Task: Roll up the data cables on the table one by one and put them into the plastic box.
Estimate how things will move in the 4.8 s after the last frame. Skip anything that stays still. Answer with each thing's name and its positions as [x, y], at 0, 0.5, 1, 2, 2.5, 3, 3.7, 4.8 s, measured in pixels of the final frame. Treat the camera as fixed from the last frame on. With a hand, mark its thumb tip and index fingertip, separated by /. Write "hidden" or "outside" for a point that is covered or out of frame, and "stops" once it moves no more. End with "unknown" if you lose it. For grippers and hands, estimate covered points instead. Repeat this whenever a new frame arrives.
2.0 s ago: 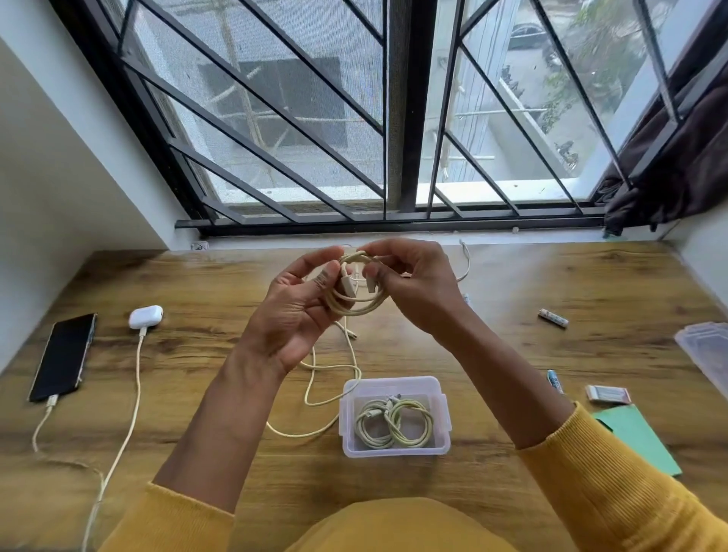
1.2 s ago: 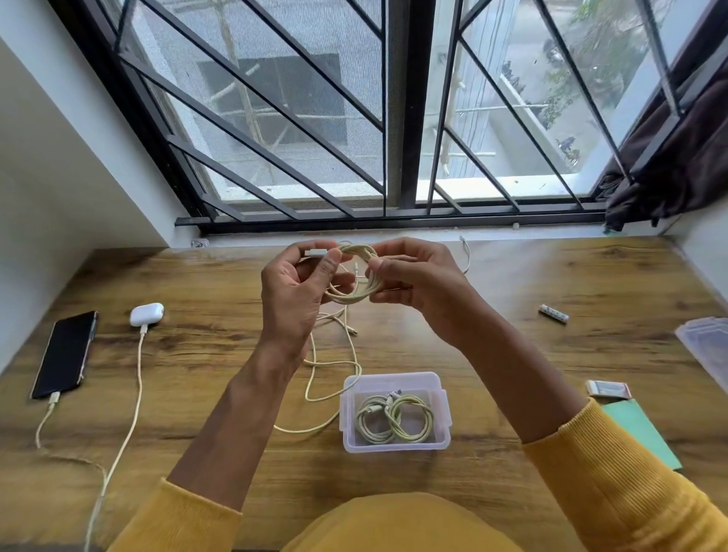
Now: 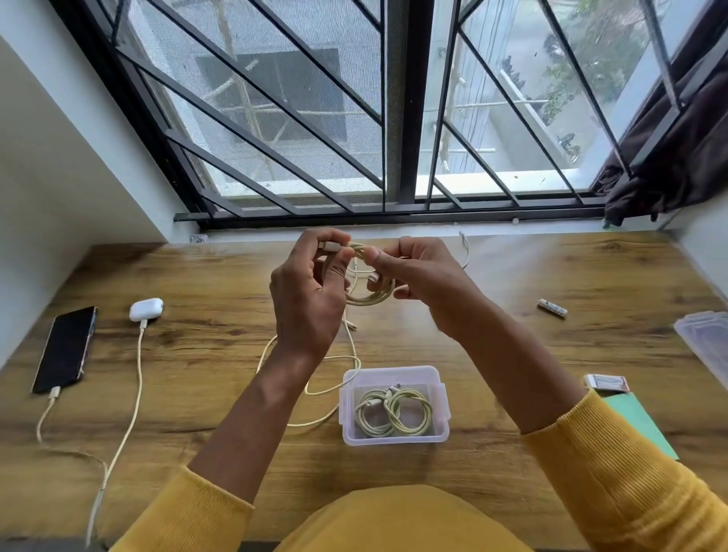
beige data cable: [364, 275] [361, 278] [359, 279] [357, 271] [368, 299] [382, 362] [388, 406] [385, 409]
left hand: [347, 245]/[341, 237] [346, 245]/[344, 235] [336, 243]/[337, 238] [336, 236]/[331, 233] [342, 279]/[343, 268] [359, 357]/[356, 348] [374, 392]/[365, 384] [333, 344]/[336, 346]
right hand: [366, 251]/[372, 268] [373, 259]/[359, 268] [369, 260]/[354, 259] [385, 261]/[357, 259] [380, 298]/[379, 281] [389, 346]/[391, 339] [401, 387]/[398, 384] [382, 338]/[375, 336]

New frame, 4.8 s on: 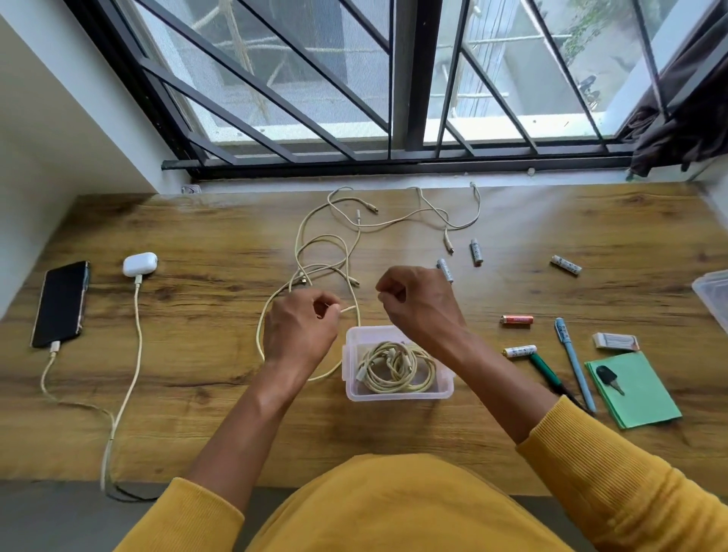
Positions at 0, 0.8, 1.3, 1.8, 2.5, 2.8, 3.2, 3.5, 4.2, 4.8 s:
beige data cable: [307, 273] [313, 268] [316, 237] [322, 235] [302, 162] [305, 183] [359, 240] [379, 257] [332, 221] [381, 221]
left hand: [335, 301]/[339, 303] [294, 278]/[297, 274] [286, 193]/[310, 212] [309, 175]/[321, 181] [271, 151]/[273, 168] [285, 171]/[287, 190] [356, 249]/[371, 266] [381, 266]/[376, 276] [311, 184]/[296, 233] [390, 278]/[398, 290]
right hand: [387, 296]/[379, 293] [339, 267]/[351, 270] [311, 220]/[318, 223] [362, 183]/[371, 185] [370, 209]/[344, 220] [363, 226]/[331, 253] [378, 183]/[354, 161] [379, 210]/[359, 183] [344, 218]/[315, 255] [390, 157]/[369, 171]

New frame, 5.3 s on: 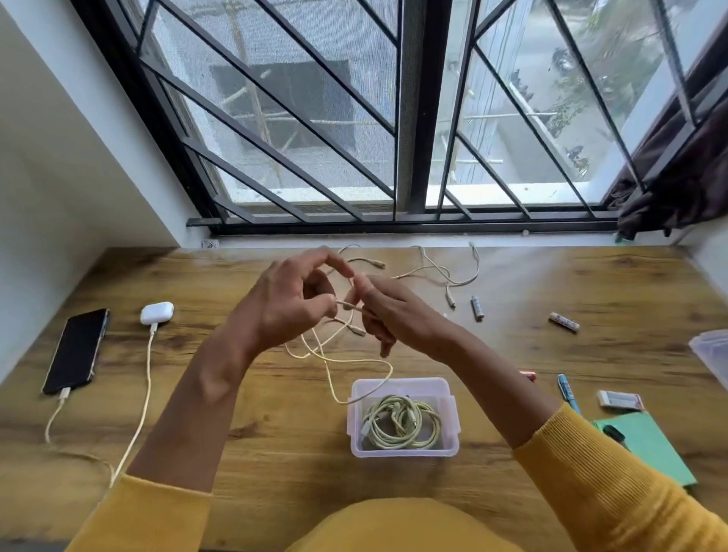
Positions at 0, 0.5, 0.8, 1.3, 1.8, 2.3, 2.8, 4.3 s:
beige data cable: [350, 305] [353, 266] [378, 238] [385, 230] [370, 264] [364, 282] [363, 276] [364, 296]
left hand: [333, 300]/[352, 277] [333, 261]/[335, 263] [342, 290]/[360, 295] [376, 298]/[379, 308] [358, 292]/[356, 286] [355, 289]/[357, 283] [339, 257]/[350, 250] [363, 273]/[348, 275]
right hand: [357, 279]/[352, 309] [360, 266]/[356, 290] [395, 217]/[361, 221] [360, 244]/[349, 203] [358, 278]/[349, 281] [357, 284]/[357, 310] [360, 271]/[343, 298] [368, 248]/[346, 302]

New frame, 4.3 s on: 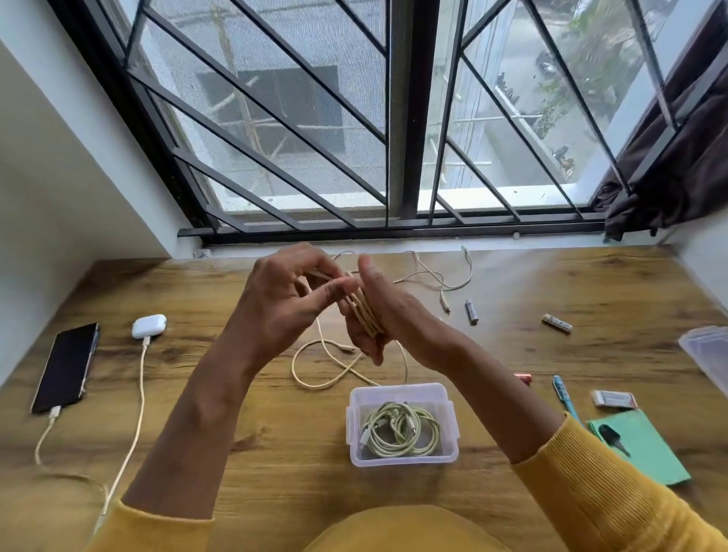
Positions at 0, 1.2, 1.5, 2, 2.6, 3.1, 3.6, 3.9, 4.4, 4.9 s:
beige data cable: [361, 306] [332, 317] [335, 329] [344, 345] [344, 333] [354, 328] [365, 317] [362, 304] [349, 306] [350, 301]
left hand: [359, 283]/[344, 286] [302, 278]/[315, 320] [307, 282]/[315, 335] [349, 280]/[340, 333] [333, 274]/[336, 324] [329, 271]/[329, 326] [352, 280]/[353, 304] [342, 282]/[347, 292] [328, 271]/[332, 268] [307, 261]/[314, 262]
right hand: [363, 258]/[343, 313] [344, 312]/[360, 306] [354, 284]/[360, 273] [358, 315]/[362, 321] [349, 314]/[349, 295] [348, 306]/[357, 295] [370, 293]/[380, 288] [367, 295]/[385, 297] [353, 302]/[371, 297] [352, 293]/[369, 288]

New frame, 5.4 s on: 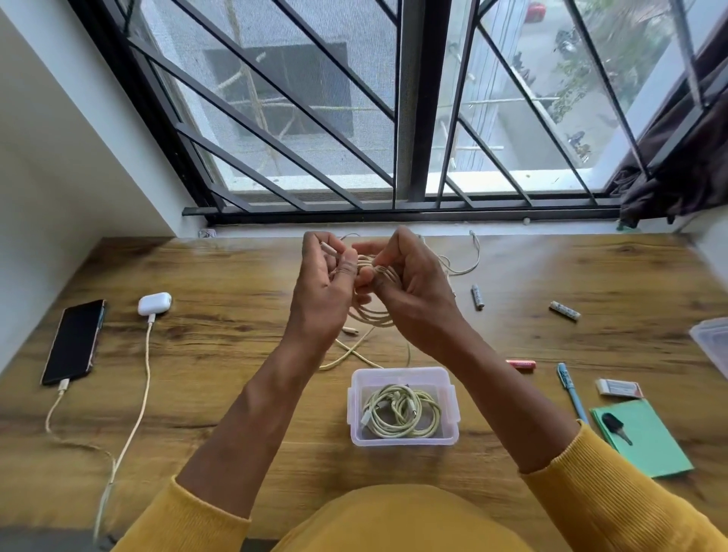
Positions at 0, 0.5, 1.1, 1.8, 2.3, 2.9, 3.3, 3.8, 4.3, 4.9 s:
beige data cable: [372, 291] [366, 289] [354, 290] [358, 277] [372, 284] [362, 286] [356, 277] [360, 276] [370, 310] [401, 385]
left hand: [351, 250]/[346, 249] [345, 243]/[381, 250] [311, 230]/[320, 247] [321, 218]/[358, 242] [371, 278]/[361, 260] [358, 273]/[349, 262] [338, 256]/[338, 258] [345, 256]/[330, 252] [355, 292]/[343, 274] [391, 379]/[381, 381]
right hand: [366, 270]/[383, 267] [372, 261]/[384, 259] [363, 268]/[375, 257] [377, 244]/[371, 251] [380, 253]/[377, 254] [380, 273]/[394, 271] [380, 278]/[391, 275] [377, 290]/[405, 286] [386, 307]/[387, 284] [415, 378]/[412, 364]

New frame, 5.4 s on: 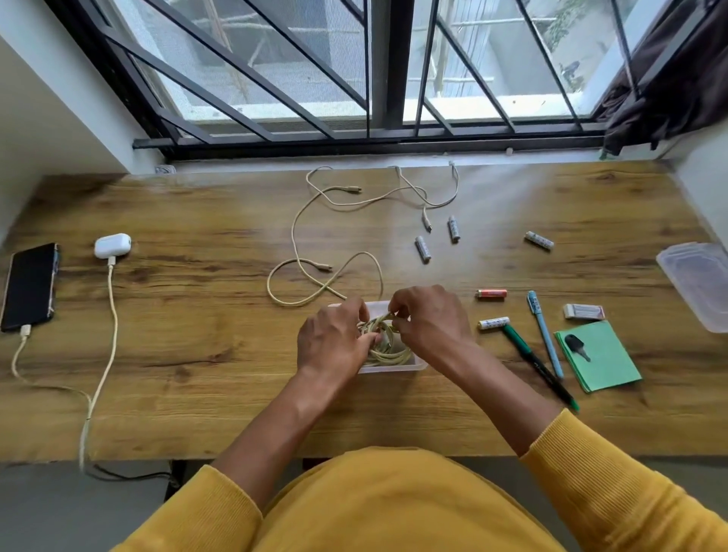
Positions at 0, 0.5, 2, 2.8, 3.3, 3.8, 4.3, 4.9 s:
beige data cable: [299, 257] [299, 257] [299, 257] [299, 257] [289, 175] [260, 101] [192, 31] [248, 141]
left hand: [382, 331]/[363, 312] [379, 330]/[361, 321] [371, 323]/[366, 304] [296, 267]/[297, 266] [308, 247]/[302, 253] [296, 157]/[287, 162] [207, 103]/[208, 107] [271, 221]/[282, 212]
right hand: [395, 314]/[388, 304] [390, 340]/[393, 322] [385, 345]/[388, 299] [362, 251]/[369, 237] [347, 239]/[342, 233] [310, 184]/[298, 138] [339, 162]/[336, 192] [360, 181]/[323, 183]

